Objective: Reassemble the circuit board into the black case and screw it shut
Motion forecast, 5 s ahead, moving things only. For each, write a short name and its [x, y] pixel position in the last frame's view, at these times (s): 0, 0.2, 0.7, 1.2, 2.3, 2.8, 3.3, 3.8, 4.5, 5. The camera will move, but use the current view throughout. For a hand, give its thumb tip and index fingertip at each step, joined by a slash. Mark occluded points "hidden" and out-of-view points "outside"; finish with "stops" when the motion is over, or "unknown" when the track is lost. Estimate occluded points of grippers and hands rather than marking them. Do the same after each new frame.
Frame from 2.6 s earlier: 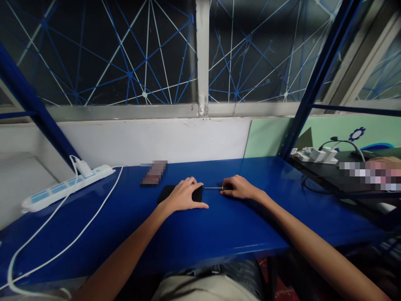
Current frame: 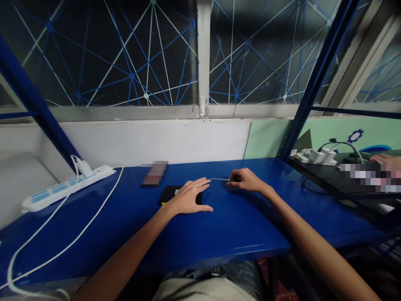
small screwdriver: [229, 180] [231, 177] [223, 196] stops
left hand: [214, 212]/[214, 185] [211, 210]/[211, 184] [209, 208]/[207, 186] stops
right hand: [228, 184]/[233, 183] [230, 181]/[235, 182] [225, 199]/[229, 203] [223, 201]/[231, 203] [222, 201]/[226, 200] [222, 200]/[229, 201] [223, 198]/[229, 199] [221, 196]/[229, 204] [222, 205]/[227, 196] [223, 203]/[230, 198]

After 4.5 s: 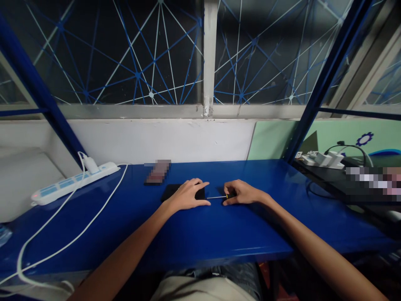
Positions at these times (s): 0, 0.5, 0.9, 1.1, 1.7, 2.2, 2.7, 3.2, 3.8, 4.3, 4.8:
left hand: [211, 205]/[211, 183] [210, 207]/[212, 189] [205, 203]/[210, 200] [203, 203]/[209, 201] [201, 203]/[209, 201] [203, 203]/[211, 196] [199, 202]/[207, 188] [200, 200]/[208, 189] [203, 200]/[208, 197] stops
right hand: [224, 205]/[229, 197] [225, 203]/[232, 199] [225, 201]/[228, 199] [225, 197]/[230, 200] [225, 203]/[229, 197] [226, 200]/[233, 200] [224, 194]/[229, 199] [225, 203]/[227, 194] stops

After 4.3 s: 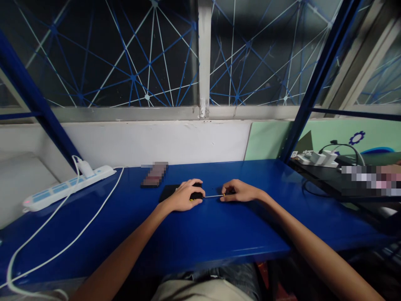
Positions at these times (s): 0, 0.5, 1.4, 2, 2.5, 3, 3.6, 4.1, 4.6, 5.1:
black drive case: [181, 194] [181, 194] [181, 194] [181, 195] [182, 194] [194, 192] [189, 192] [185, 193] [181, 195] [183, 196]
small screwdriver: [222, 196] [223, 196] [226, 186] [228, 184] [229, 181] [230, 181] [229, 181] [228, 183] stops
left hand: [202, 201]/[205, 199] [203, 202]/[204, 200] [208, 196]/[206, 199] [207, 192]/[208, 194] [199, 196]/[201, 182] [209, 196]/[208, 184] [198, 196]/[199, 182] [196, 194]/[194, 177] [175, 183]/[187, 175] [173, 196]/[194, 184]
right hand: [222, 200]/[225, 200] [223, 201]/[229, 199] [225, 193]/[232, 189] [226, 189]/[234, 187] [228, 187]/[236, 184] [228, 186]/[236, 184] [227, 187]/[235, 185] [227, 188]/[235, 186] [226, 190]/[233, 187] [225, 190]/[232, 190]

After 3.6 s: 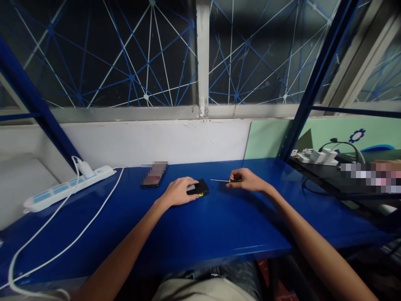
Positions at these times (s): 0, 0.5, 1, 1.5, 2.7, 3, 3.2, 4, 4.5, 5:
black drive case: [189, 191] [185, 192] [181, 195] [182, 196] [185, 193] [185, 193] [184, 194] [184, 197] stops
small screwdriver: [229, 181] [228, 182] [227, 183] [227, 184] [223, 194] stops
left hand: [198, 196]/[199, 182] [196, 194]/[194, 177] [174, 183]/[187, 174] [172, 196]/[193, 183] [174, 198]/[186, 180] [173, 198]/[185, 183] [177, 203]/[184, 186] [184, 210]/[183, 190] [199, 213]/[196, 192] [203, 213]/[199, 193]
right hand: [227, 186]/[235, 184] [226, 187]/[234, 185] [226, 189]/[233, 186] [225, 189]/[232, 189] [221, 194]/[231, 200] [220, 194]/[230, 200] [220, 193]/[230, 200] [221, 188]/[229, 196] [221, 191]/[229, 196] [220, 192]/[230, 195]

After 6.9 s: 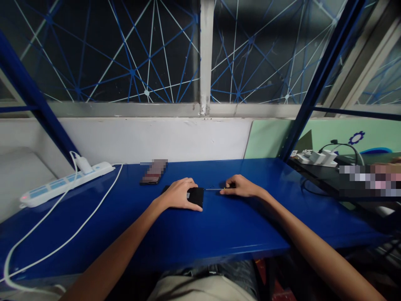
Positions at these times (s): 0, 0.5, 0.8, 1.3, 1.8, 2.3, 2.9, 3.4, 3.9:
right hand: [221, 192]/[231, 194] [222, 188]/[229, 195] [221, 192]/[232, 196] [220, 190]/[230, 196] [221, 188]/[225, 186] [223, 196]/[227, 191] stops

